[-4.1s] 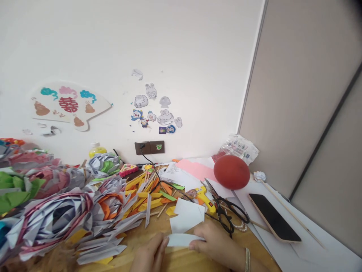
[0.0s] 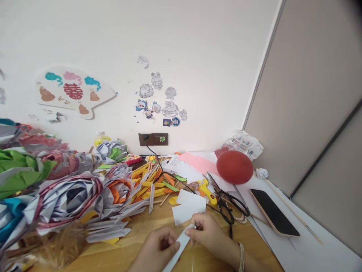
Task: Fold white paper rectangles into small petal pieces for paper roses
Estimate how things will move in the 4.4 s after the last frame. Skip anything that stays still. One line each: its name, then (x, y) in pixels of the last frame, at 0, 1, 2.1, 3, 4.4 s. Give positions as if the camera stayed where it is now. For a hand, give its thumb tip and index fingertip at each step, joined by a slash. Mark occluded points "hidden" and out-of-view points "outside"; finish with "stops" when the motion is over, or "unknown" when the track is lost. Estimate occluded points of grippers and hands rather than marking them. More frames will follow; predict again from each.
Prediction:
creased white paper rectangle: (179, 249) (178, 254) (176, 228) (171, 225) (190, 225)
left hand: (186, 244)/(178, 249) (189, 266)/(186, 265) (175, 226)/(185, 246) (176, 225)/(178, 236) (198, 207)/(197, 209)
right hand: (187, 232)/(192, 236) (184, 243)/(187, 246) (187, 229)/(185, 227) (182, 250)/(176, 237) outside

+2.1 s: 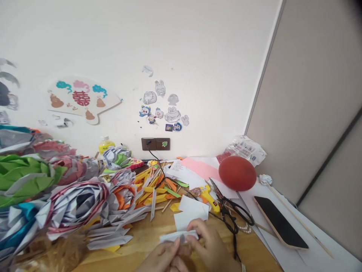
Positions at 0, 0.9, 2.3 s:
creased white paper rectangle: (179, 236) (174, 234) (193, 233)
left hand: (178, 234)/(187, 257) (179, 233)/(181, 246) (201, 215)/(199, 216)
right hand: (189, 238)/(187, 236) (185, 261)/(178, 247) outside

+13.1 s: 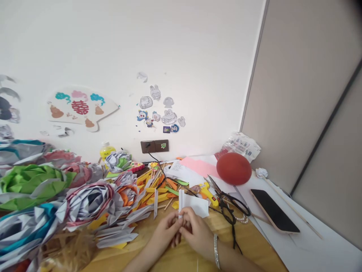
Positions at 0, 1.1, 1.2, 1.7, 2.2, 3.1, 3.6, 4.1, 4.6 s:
creased white paper rectangle: (181, 206) (180, 211) (180, 212) (181, 210) (179, 211) (187, 213) (186, 236) stops
left hand: (185, 217)/(186, 222) (184, 224)/(186, 230) (184, 224)/(187, 231) (187, 227)/(186, 229) (190, 231)/(186, 224) (178, 214)/(176, 222) (179, 216)/(176, 224) (180, 218)/(176, 229) (180, 215)/(179, 226)
right hand: (183, 228)/(179, 218) (182, 224)/(183, 206) (182, 224)/(184, 206) (183, 222)/(184, 205) (184, 217)/(183, 206) (196, 200)/(192, 199) (185, 226)/(180, 218) (187, 225)/(180, 217) (187, 224)/(180, 213)

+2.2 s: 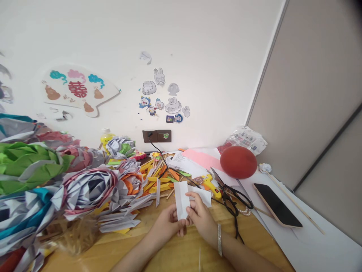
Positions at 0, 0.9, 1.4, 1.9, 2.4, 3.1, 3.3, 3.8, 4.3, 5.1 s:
creased white paper rectangle: (182, 201) (190, 204) (188, 225) (190, 227) (189, 227) (191, 231) (191, 233) (192, 234) (191, 237) (189, 222)
left hand: (193, 221)/(189, 214) (182, 204)/(178, 212) (182, 206)/(178, 214) (183, 208)/(178, 218) (183, 206)/(182, 216) (181, 205)/(180, 217) (183, 206)/(181, 217) (184, 208)/(180, 217) (187, 211)/(182, 221) (182, 205)/(177, 212)
right hand: (186, 208)/(186, 197) (200, 191)/(196, 191) (187, 216)/(182, 208) (189, 214)/(182, 207) (189, 214)/(182, 204) (187, 211)/(180, 209) (186, 211)/(180, 211) (186, 210)/(184, 214) (186, 213)/(187, 218) (192, 203)/(189, 208)

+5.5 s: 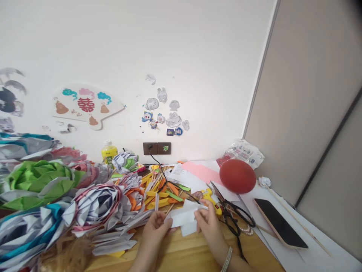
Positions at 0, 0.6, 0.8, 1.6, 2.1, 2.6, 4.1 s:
creased white paper rectangle: (184, 216) (181, 212) (177, 210) (182, 212) (183, 213) stops
left hand: (175, 218)/(168, 220) (181, 222)/(174, 231) (181, 222)/(178, 228) (182, 221)/(183, 231) (184, 232)/(186, 230) (189, 235)/(186, 234) (189, 233)/(185, 234)
right hand: (197, 210)/(199, 203) (198, 214)/(195, 209) (188, 231)/(180, 231) (184, 236)/(182, 232) (188, 233)/(182, 233) (186, 231)/(184, 232) (186, 229)/(185, 231)

